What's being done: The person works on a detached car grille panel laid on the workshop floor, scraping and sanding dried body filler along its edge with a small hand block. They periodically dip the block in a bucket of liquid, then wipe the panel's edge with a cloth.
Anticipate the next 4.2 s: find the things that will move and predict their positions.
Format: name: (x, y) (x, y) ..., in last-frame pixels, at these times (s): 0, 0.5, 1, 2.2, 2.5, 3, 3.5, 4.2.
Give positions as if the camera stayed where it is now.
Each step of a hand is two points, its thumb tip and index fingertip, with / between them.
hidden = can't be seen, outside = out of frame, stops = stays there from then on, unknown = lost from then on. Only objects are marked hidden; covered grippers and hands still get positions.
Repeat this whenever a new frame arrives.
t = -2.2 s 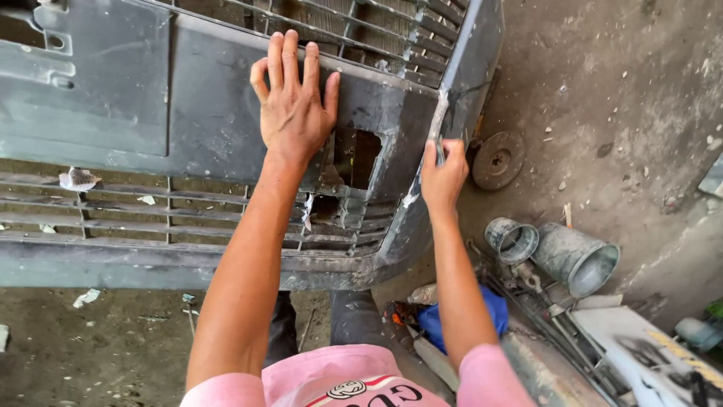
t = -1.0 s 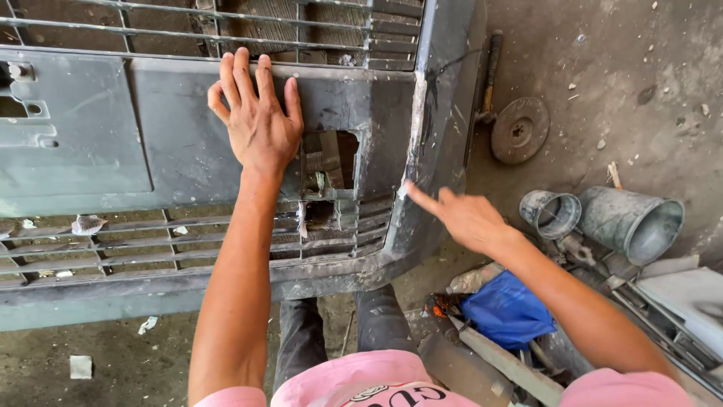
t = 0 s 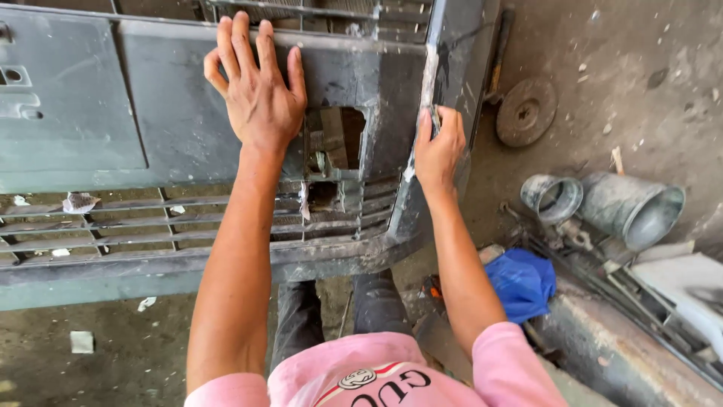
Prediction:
small gray sandpaper block: (435, 120) (448, 140) (429, 175) (435, 145) (434, 158) (441, 131) (454, 171) (433, 185)
left hand: (292, 59)/(264, 29) (292, 58)/(265, 29) (291, 61)/(266, 30) (290, 60)/(265, 32) (291, 62)/(266, 31) (287, 63)/(260, 34) (289, 69)/(267, 46) (289, 72)/(271, 53)
right hand: (422, 132)/(431, 132) (448, 118)/(450, 121) (437, 170)/(428, 158) (420, 149)/(435, 144) (418, 153)/(433, 147) (427, 130)/(440, 123) (461, 182)/(470, 174) (431, 176)/(441, 172)

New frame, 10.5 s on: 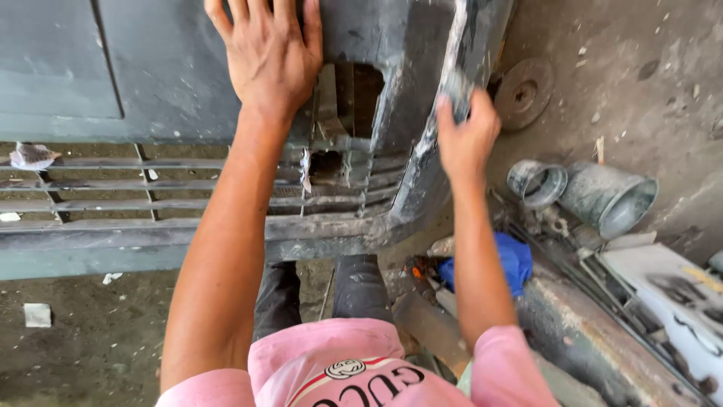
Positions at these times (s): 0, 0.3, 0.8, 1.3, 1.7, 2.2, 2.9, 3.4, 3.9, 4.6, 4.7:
small gray sandpaper block: (456, 94) (464, 43) (478, 7) (461, 51) (466, 43) (458, 94) (474, 53) (476, 49) (484, 1) (479, 1) (464, 66)
right hand: (440, 104)/(452, 99) (450, 63)/(461, 60) (459, 25)/(473, 19) (448, 62)/(461, 52) (450, 53)/(461, 46) (444, 84)/(455, 77) (462, 50)/(477, 52) (465, 36)/(479, 34) (464, 12)/(479, 13) (458, 20)/(475, 20) (453, 48)/(466, 46)

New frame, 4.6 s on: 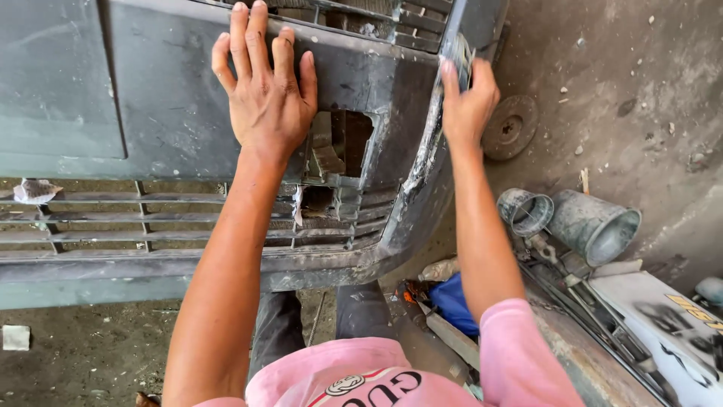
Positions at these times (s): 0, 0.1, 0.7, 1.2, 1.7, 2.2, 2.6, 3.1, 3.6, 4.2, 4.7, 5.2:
small gray sandpaper block: (461, 61) (449, 117) (453, 88) (457, 65) (438, 173) (442, 148) (444, 174) (441, 179) (436, 178) (453, 139) (431, 190) (428, 176)
right hand: (443, 76)/(458, 76) (438, 101)/(450, 98) (438, 100)/(449, 97) (441, 81)/(455, 81) (432, 171)/(436, 167) (437, 145)/(448, 143) (428, 178)/(433, 176) (424, 169)/(431, 163) (426, 163)/(432, 160) (430, 146)/(438, 145) (420, 175)/(428, 173) (413, 181)/(424, 185)

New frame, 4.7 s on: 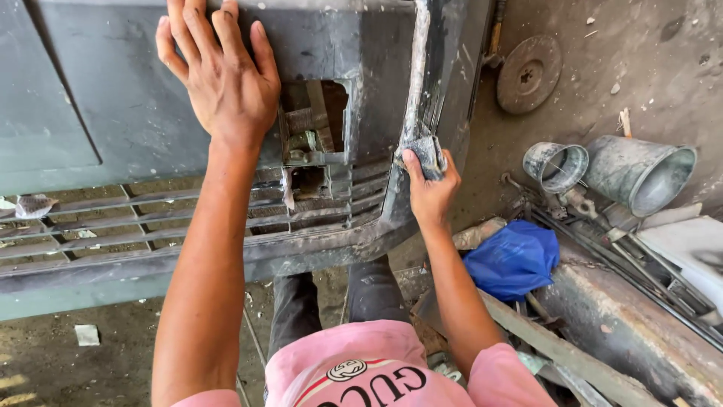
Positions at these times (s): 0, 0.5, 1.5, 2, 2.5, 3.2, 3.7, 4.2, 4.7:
small gray sandpaper block: (426, 157) (421, 143) (429, 135) (420, 170) (422, 163) (423, 136) (442, 87) (440, 76) (425, 124)
left hand: (248, 39)/(230, 15) (248, 39)/(222, 11) (248, 42)/(232, 22) (246, 41)/(228, 15) (248, 37)/(226, 10) (248, 29)/(221, 3) (248, 33)/(226, 9) stops
right hand: (411, 143)/(421, 139) (404, 150)/(418, 153) (406, 146)/(414, 141) (403, 176)/(411, 170) (404, 155)/(419, 144) (407, 134)/(419, 122) (418, 91)/(435, 82) (419, 72)/(433, 57) (411, 124)/(427, 125)

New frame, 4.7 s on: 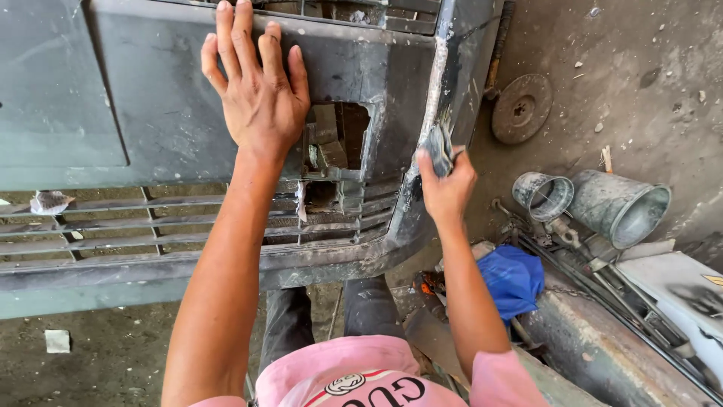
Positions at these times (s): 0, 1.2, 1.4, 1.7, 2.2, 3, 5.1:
small gray sandpaper block: (438, 149) (491, 270) (502, 267) (505, 266) (507, 267) (442, 172) (437, 167)
left hand: (286, 58)/(272, 36) (489, 116)/(471, 67) (481, 156)/(464, 109) (496, 256)/(467, 216) (508, 243)/(492, 194) (353, 171)/(355, 148) unknown
right hand: (426, 149)/(439, 150) (480, 270)/(485, 275) (492, 267)/(496, 273) (495, 266)/(498, 269) (496, 266)/(500, 267) (429, 178)/(438, 170) (420, 178)/(428, 171)

